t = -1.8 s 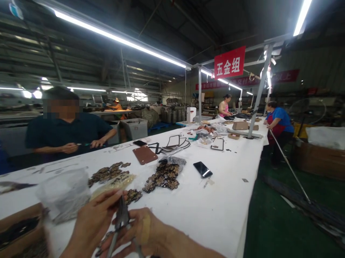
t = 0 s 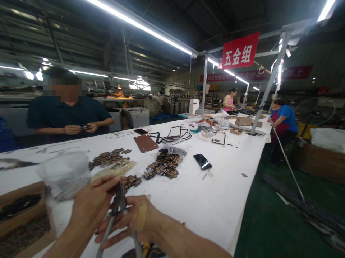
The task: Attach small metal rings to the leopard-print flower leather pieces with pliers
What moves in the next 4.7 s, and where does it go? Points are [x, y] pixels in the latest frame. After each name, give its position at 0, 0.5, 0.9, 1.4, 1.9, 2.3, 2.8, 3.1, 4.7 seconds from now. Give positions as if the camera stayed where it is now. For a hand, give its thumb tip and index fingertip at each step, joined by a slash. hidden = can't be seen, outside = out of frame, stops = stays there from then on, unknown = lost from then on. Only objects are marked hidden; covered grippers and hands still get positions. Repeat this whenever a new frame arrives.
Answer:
gray needle-nose pliers: [119, 208] [118, 208] [119, 207] [117, 211] [162, 184] [156, 189] [155, 193] [153, 194] [158, 180]
right hand: [110, 227]/[108, 218] [109, 228]/[111, 218] [109, 233]/[107, 220] [103, 239]/[105, 221] [154, 190]/[159, 175] [148, 197]/[154, 181] [144, 194]/[146, 192] [137, 201]/[143, 197] [144, 182]/[150, 182]

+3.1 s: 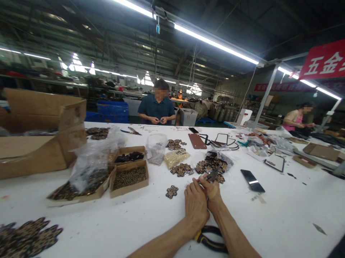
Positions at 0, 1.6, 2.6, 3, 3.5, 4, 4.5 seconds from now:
gray needle-nose pliers: [211, 179] [214, 170] [210, 169] [209, 182] stops
left hand: [200, 202]/[196, 180] [209, 184]/[203, 174] [206, 181]/[202, 173] [208, 212]/[198, 185] [202, 191]/[201, 179] [200, 191]/[199, 179] [199, 192]/[198, 182]
right hand: [202, 178]/[204, 178] [206, 167]/[209, 168] [204, 167]/[207, 169] [199, 183]/[202, 183] [198, 180]/[200, 178] stops

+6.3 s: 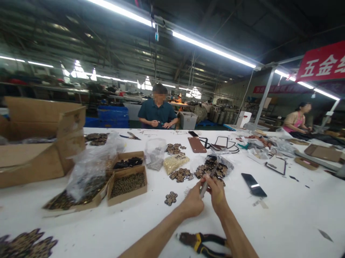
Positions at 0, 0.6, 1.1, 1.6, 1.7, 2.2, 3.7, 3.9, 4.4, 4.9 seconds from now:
gray needle-nose pliers: [209, 179] [213, 184] [182, 174] [166, 210] [165, 209] [175, 212] [184, 225] [185, 226] [184, 227] [178, 228]
left hand: [204, 206]/[207, 187] [200, 217]/[217, 202] [178, 194]/[186, 191] outside/[171, 228] outside/[169, 231] outside/[176, 236] outside/[179, 253] outside/[183, 249] outside/[178, 255] outside/[174, 257]
right hand: [207, 177]/[204, 179] [227, 173]/[225, 168] [206, 199]/[207, 200] [207, 212]/[207, 214] [207, 212]/[207, 214] [201, 192]/[203, 191] [206, 190]/[207, 188] [208, 191]/[209, 188] [209, 191]/[209, 188] [206, 193]/[206, 190]

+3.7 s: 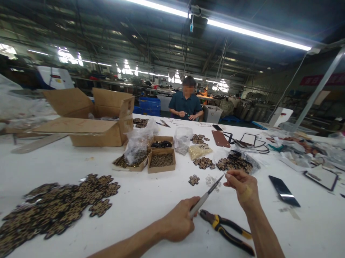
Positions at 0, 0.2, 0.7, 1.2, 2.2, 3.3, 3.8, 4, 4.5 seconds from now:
gray needle-nose pliers: [205, 196] [207, 197] [206, 198] [200, 197] [183, 182] [198, 190] [200, 190] stops
leopard-print leather flower: [194, 180] [194, 180] [194, 180] [194, 180] [200, 176] [221, 167] stops
small metal ring: [225, 173] [227, 174] [227, 175] [221, 174] hidden [213, 165] [216, 168] stops
left hand: [189, 227]/[201, 215] [191, 229]/[204, 213] [189, 227]/[199, 216] [185, 226]/[196, 217] [173, 216]/[186, 198] [183, 226]/[197, 206] [182, 226]/[195, 212] stops
right hand: [228, 174]/[229, 173] [230, 175]/[230, 174] [231, 176]/[231, 174] [228, 178]/[227, 175] [194, 176]/[196, 177] [223, 168]/[222, 164] stops

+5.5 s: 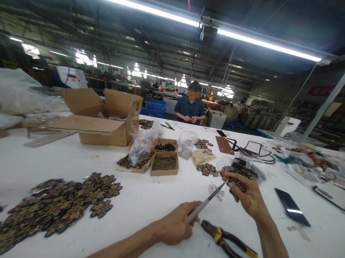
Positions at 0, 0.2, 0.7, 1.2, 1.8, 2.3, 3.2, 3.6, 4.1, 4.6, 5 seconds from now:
gray needle-nose pliers: [206, 202] [207, 199] [206, 201] [202, 200] [157, 209] stops
leopard-print leather flower: [236, 185] [237, 188] [236, 190] [234, 194] [206, 212] [198, 218] [200, 213] [200, 213] [200, 213] [199, 215] [201, 198]
small metal ring: [226, 181] [227, 182] [226, 186] [225, 190] hidden hidden hidden hidden hidden hidden hidden
left hand: [186, 235]/[202, 219] [185, 229]/[205, 199] [184, 228]/[203, 207] [182, 216]/[186, 213] [187, 199]/[191, 192] [194, 213]/[193, 213] [192, 205]/[193, 205] [191, 205]/[194, 206] [191, 206]/[194, 206] [189, 209]/[194, 210] [194, 189]/[194, 193]
right hand: [231, 183]/[227, 176] [231, 184]/[227, 179] [229, 186]/[225, 182] [226, 187]/[224, 187] [201, 201]/[200, 192] [192, 212]/[190, 201] [196, 207]/[195, 203] [198, 207]/[196, 202] [197, 208]/[195, 203] [196, 209]/[195, 205] [199, 195]/[196, 189]

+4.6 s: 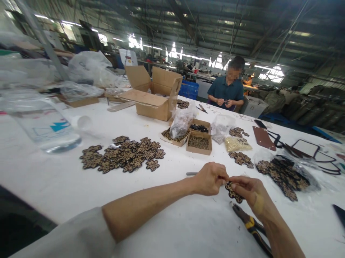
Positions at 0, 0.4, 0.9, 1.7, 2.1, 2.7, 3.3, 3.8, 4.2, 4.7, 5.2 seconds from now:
leopard-print leather flower: [234, 191] [237, 177] [256, 172] [272, 180] [268, 177] [264, 170] [261, 171] [255, 174] [256, 175] stops
left hand: [224, 183]/[229, 185] [231, 168]/[229, 171] [248, 164]/[251, 164] [269, 171]/[270, 172] [263, 171]/[267, 173] [275, 185]/[274, 167] [270, 183]/[270, 175] [266, 176]/[262, 176] [266, 173]/[266, 176] [267, 172]/[265, 174] [268, 177]/[266, 175]
right hand: [231, 185]/[228, 182] [236, 174]/[232, 168] [258, 170]/[251, 161] [275, 174]/[270, 171] [270, 173]/[268, 175] [274, 170]/[271, 175] [271, 178]/[270, 179] [270, 179]/[271, 182] [270, 175]/[272, 180] [272, 176]/[273, 180] [274, 178]/[276, 181]

